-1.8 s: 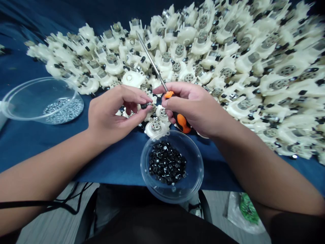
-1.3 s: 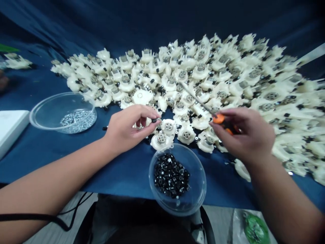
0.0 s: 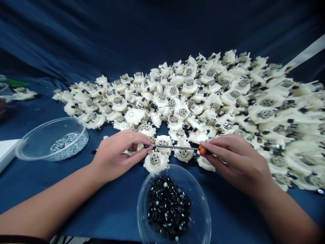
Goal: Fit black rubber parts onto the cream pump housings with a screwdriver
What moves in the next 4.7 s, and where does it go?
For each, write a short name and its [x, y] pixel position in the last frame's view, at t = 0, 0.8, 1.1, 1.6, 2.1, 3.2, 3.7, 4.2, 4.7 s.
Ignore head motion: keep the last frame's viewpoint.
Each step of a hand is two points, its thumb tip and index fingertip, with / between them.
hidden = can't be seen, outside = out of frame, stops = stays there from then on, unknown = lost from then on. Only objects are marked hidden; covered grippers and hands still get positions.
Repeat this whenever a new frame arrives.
orange and black screwdriver: [201, 149] [201, 149] [201, 150] [200, 151] [202, 154] [200, 155] stops
right hand: [206, 151]/[196, 144] [206, 151]/[198, 145] [206, 152]/[199, 147] [207, 154]/[199, 148] [207, 158]/[202, 149] [207, 159]/[199, 156] [207, 158]/[201, 156] [205, 160]/[197, 155] [205, 161]/[194, 151]

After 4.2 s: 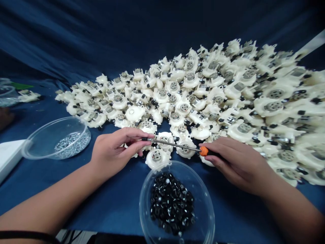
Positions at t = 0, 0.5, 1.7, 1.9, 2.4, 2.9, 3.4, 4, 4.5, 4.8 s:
right hand: [208, 156]/[199, 151] [207, 157]/[196, 147] [210, 156]/[202, 150] [210, 156]/[201, 150] [209, 156]/[199, 151] [209, 157]/[205, 149] [209, 156]/[203, 154] stops

